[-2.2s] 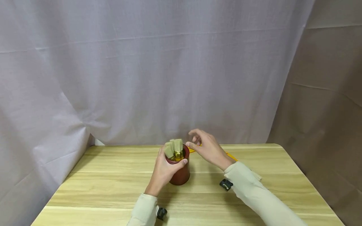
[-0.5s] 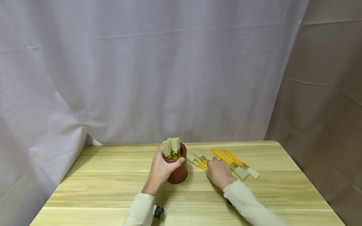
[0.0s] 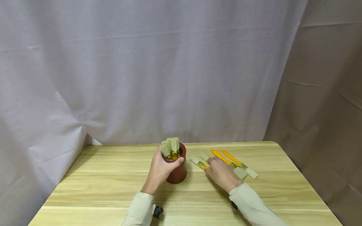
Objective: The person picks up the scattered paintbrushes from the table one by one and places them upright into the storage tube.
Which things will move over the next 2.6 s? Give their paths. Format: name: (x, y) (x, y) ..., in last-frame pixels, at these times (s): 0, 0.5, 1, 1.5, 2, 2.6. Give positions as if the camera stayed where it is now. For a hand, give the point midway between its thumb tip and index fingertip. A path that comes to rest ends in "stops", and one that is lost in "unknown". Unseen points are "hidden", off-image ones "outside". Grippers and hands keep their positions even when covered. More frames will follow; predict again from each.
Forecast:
narrow yellow-handled paintbrush: (204, 167) (197, 162) (204, 176) (207, 165) (201, 145) (186, 130)
right hand: (213, 167) (206, 164) (205, 167) (209, 152) (205, 137) (190, 121)

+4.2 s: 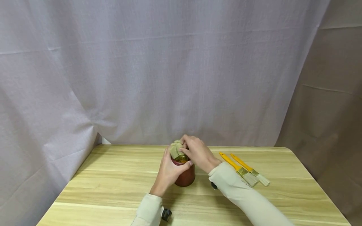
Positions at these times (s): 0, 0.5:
right hand: (186, 147) (203, 147)

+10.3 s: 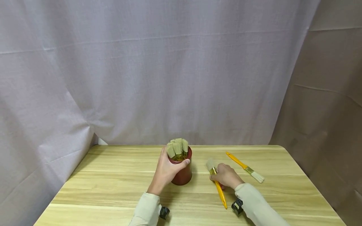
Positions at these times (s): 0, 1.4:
wide yellow-handled paintbrush: (217, 183) (195, 134)
right hand: (220, 177) (199, 125)

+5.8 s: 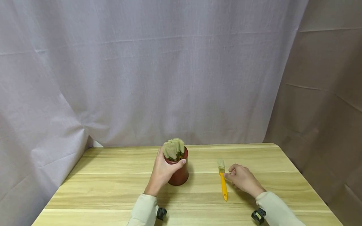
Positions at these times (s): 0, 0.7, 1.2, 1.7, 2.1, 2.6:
narrow yellow-handled paintbrush: (223, 180) (218, 179) (217, 179) (214, 181) (214, 176) (210, 148)
right hand: (232, 173) (222, 172) (220, 171) (217, 172) (217, 164) (214, 139)

